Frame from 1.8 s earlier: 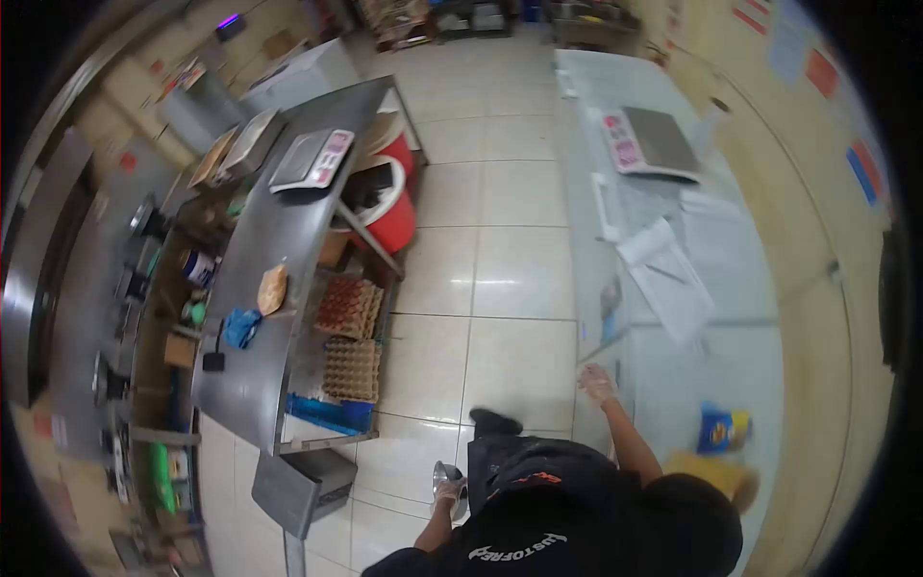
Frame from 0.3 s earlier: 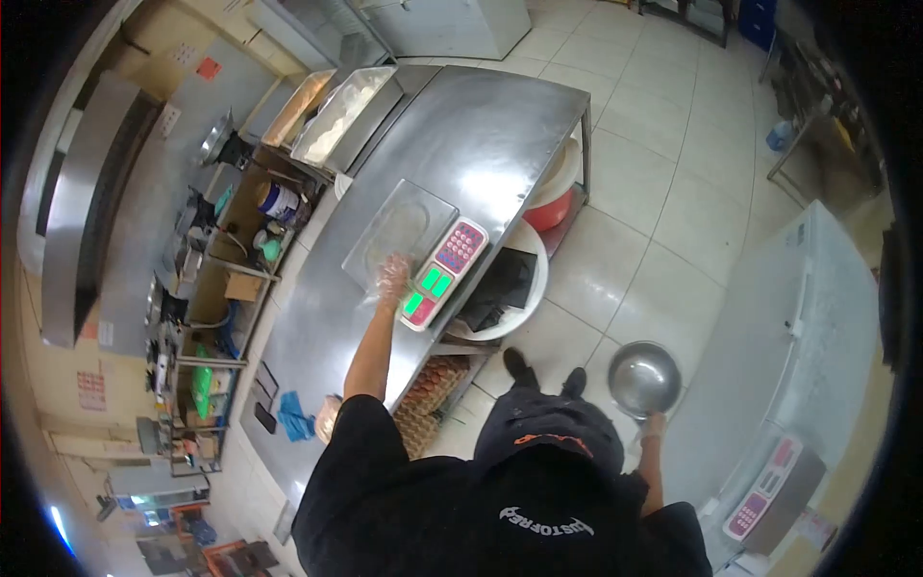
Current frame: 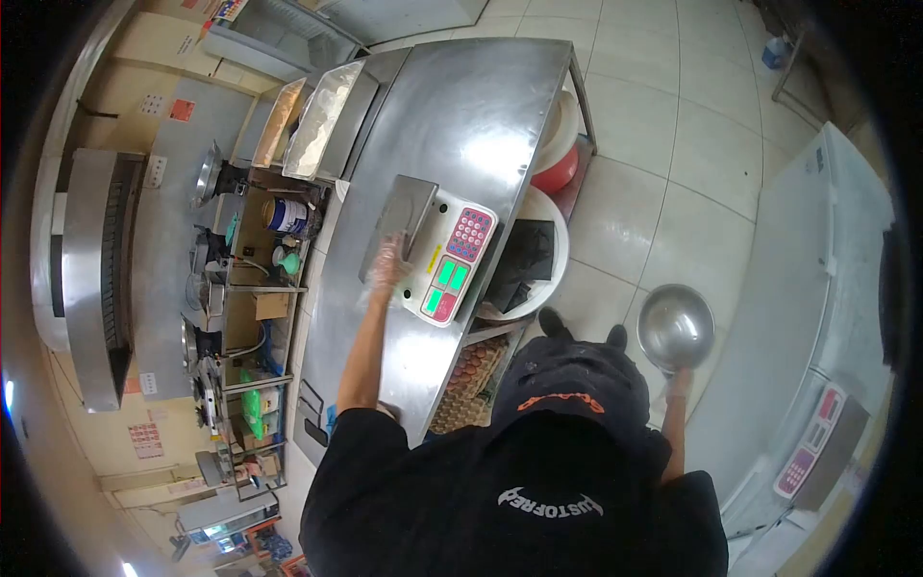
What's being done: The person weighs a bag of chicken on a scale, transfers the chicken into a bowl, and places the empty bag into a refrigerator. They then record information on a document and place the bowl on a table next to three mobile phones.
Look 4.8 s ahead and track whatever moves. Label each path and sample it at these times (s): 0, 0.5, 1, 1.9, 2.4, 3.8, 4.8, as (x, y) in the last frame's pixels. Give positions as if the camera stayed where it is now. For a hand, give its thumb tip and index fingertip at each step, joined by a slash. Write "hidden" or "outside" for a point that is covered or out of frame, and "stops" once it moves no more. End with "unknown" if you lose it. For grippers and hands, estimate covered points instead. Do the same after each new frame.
stainless steel bowl: (675, 327) (653, 348) (665, 347) (397, 236) (411, 245) outside outside
digital scale with steel platter: (436, 252) (430, 250) (427, 247) (392, 266) (397, 267) outside outside
left hand: (407, 262)/(402, 233) (412, 269)/(410, 236) (431, 275)/(422, 247) (362, 288)/(374, 290) (394, 289)/(395, 304) outside outside
right hand: (679, 362)/(672, 360) (665, 379)/(662, 383) (674, 378)/(671, 377) (405, 180)/(425, 182) (423, 195)/(430, 203) outside outside

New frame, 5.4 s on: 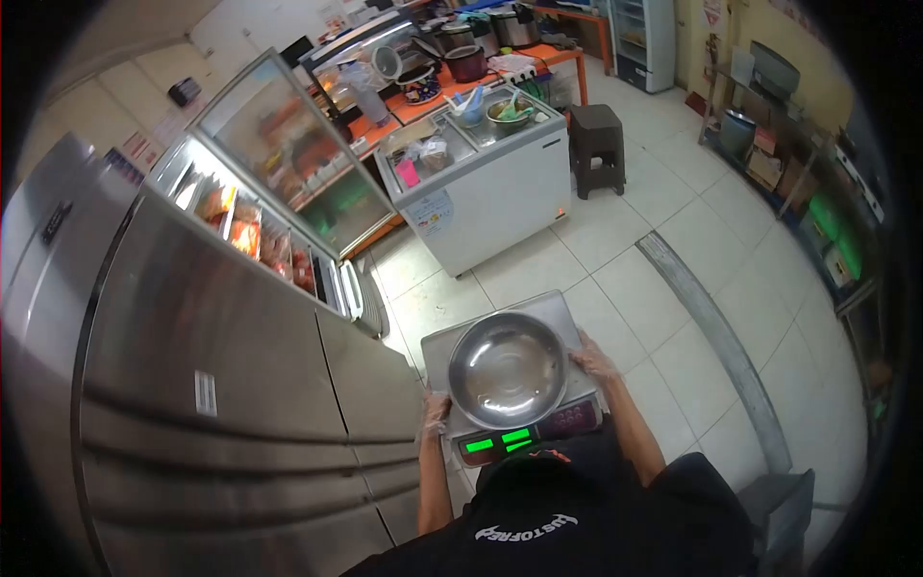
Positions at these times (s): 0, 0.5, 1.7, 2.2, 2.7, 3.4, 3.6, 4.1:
stainless steel bowl: (508, 369) (478, 196) (470, 123) (463, 125) (450, 125) (453, 129) (451, 124) (427, 80)
digital scale with steel platter: (512, 382) (476, 208) (476, 132) (473, 136) (461, 133) (459, 142) (453, 138) (427, 87)
clear plastic bag with white label: (427, 153) (427, 153) (427, 153) (424, 159) (410, 130) (403, 135) (403, 133) (409, 95)
left hand: (451, 392)/(446, 385) (439, 200)/(433, 194) (443, 142)/(442, 144) (416, 149)/(411, 149) (406, 108)/(407, 111) (392, 106)/(394, 107) (387, 102)/(387, 102) (400, 58)/(400, 57)
right hand: (561, 349)/(569, 330) (514, 186)/(528, 185) (496, 115)/(510, 119) (496, 118)/(508, 121) (482, 114)/(492, 118) (475, 112)/(485, 121) (472, 112)/(479, 119) (442, 79)/(449, 69)

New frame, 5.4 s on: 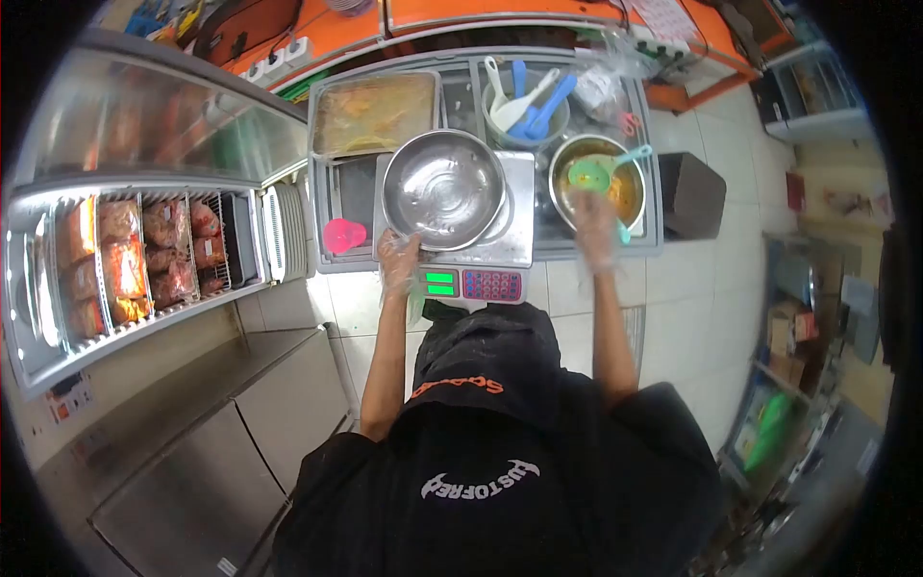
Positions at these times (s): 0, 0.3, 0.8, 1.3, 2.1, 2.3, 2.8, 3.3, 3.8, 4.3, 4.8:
left hand: (422, 232)/(411, 235) (374, 266)/(377, 271) (335, 327)/(338, 324) (426, 259)/(426, 237) (302, 323)/(291, 307) (281, 355)/(269, 339) (233, 378)/(224, 368) (208, 315)/(206, 290) (185, 208)/(206, 183) (146, 253)/(151, 245) (138, 263)/(145, 250)
right hand: (577, 195)/(574, 197) (536, 273)/(519, 274) (520, 278)/(519, 269) (525, 286)/(524, 282) (524, 280)/(520, 274) (522, 281)/(520, 271) (530, 273)/(527, 261) (358, 331)/(362, 313) (256, 291)/(261, 286) (177, 289)/(185, 279) (173, 288)/(182, 288)

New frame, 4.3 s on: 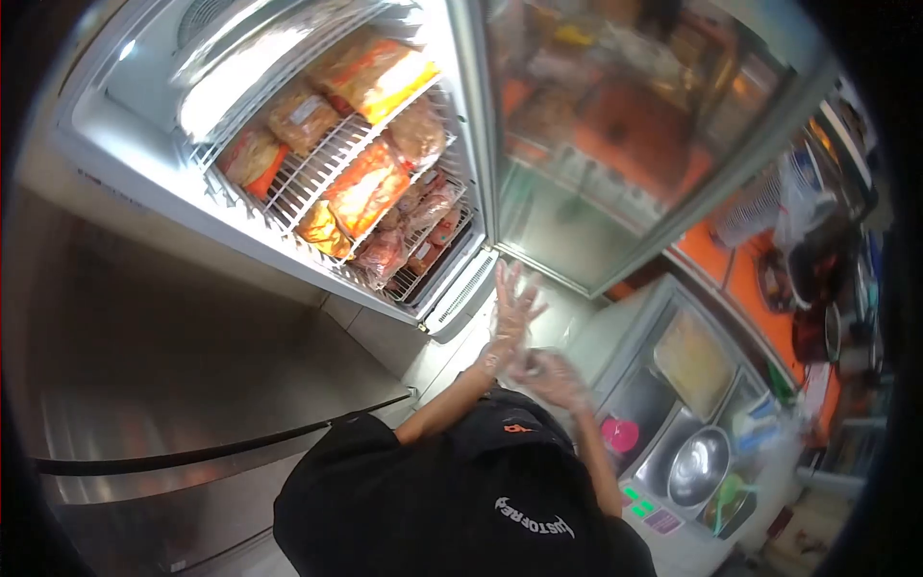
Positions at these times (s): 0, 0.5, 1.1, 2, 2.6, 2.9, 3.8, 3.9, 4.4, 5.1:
left hand: (526, 287)/(504, 261) (439, 234)/(449, 226) (666, 349)/(674, 339) outside outside outside outside outside outside outside
right hand: (520, 373)/(526, 365) (471, 332)/(474, 339) (614, 443)/(610, 435) outside outside outside/(331, 572) outside outside outside outside

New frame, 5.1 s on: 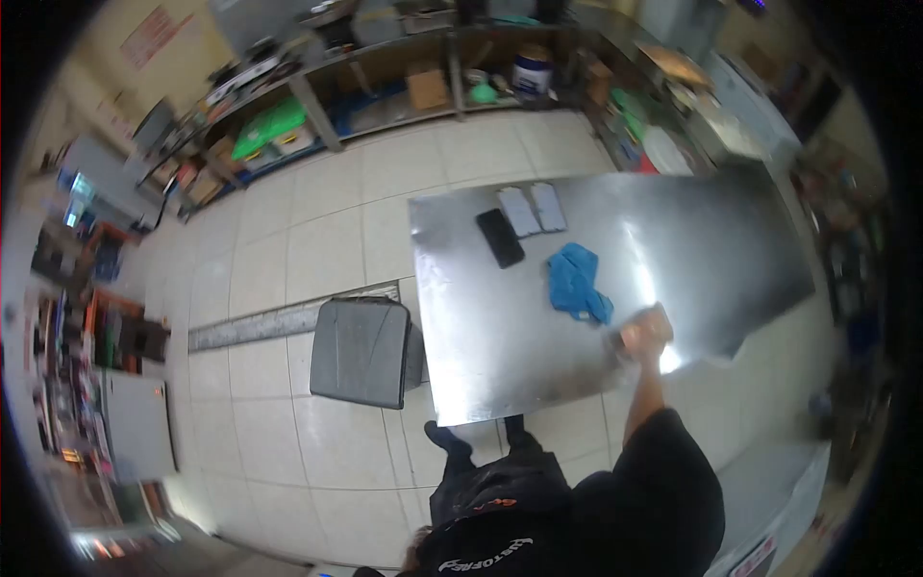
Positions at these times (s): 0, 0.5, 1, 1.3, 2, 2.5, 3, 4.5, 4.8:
bag of chicken: (645, 329) (375, 519) (245, 551) (187, 549) (141, 530) (117, 498) (103, 473) (77, 405) (77, 400)
left hand: (442, 527)/(438, 523) (370, 515)/(376, 497) (236, 557)/(240, 538) (190, 553)/(195, 538) (140, 526)/(141, 522) (114, 492)/(118, 490) (103, 468)/(105, 469) (77, 404)/(81, 402) (75, 400)/(79, 397)
right hand: (640, 323)/(651, 318) (376, 520)/(377, 491) (207, 549)/(198, 535) (178, 547)/(172, 540) (132, 522)/(134, 519) (112, 490)/(111, 488) (99, 470)/(99, 466) (75, 400)/(76, 398) (76, 394)/(77, 393)

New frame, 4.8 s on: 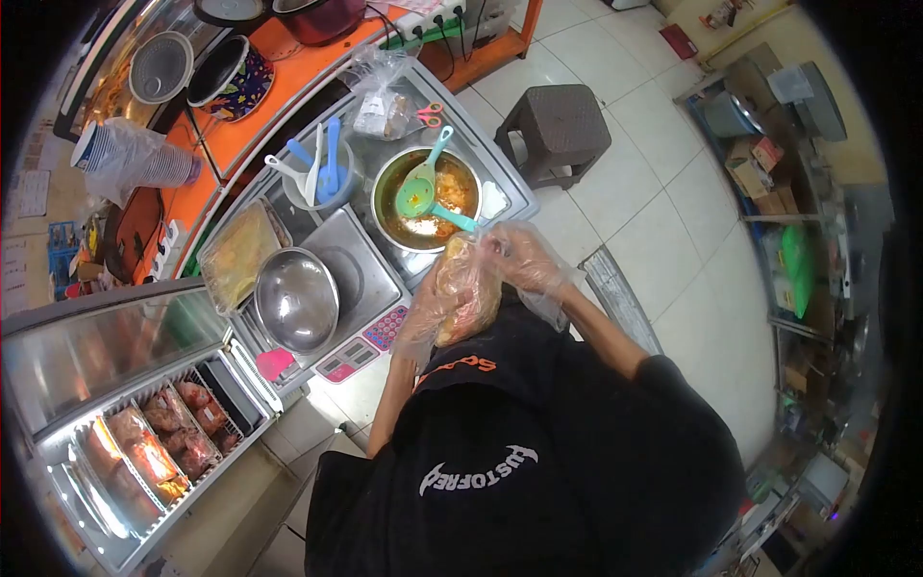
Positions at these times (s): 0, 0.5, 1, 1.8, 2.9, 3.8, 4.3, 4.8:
bag of chicken: (466, 288) (461, 288) (464, 295) (483, 308) (490, 297) hidden hidden hidden
left hand: (473, 294)/(460, 252) (462, 279)/(451, 252) (461, 281)/(452, 259) (497, 302)/(486, 281) (472, 308)/(481, 270) unknown
right hand: (481, 257)/(487, 247) (488, 264)/(486, 250) (480, 261)/(481, 248) (508, 310)/(510, 279) (530, 199)/(553, 193) (499, 199)/(508, 180) (510, 191)/(522, 174) (510, 197)/(517, 172)

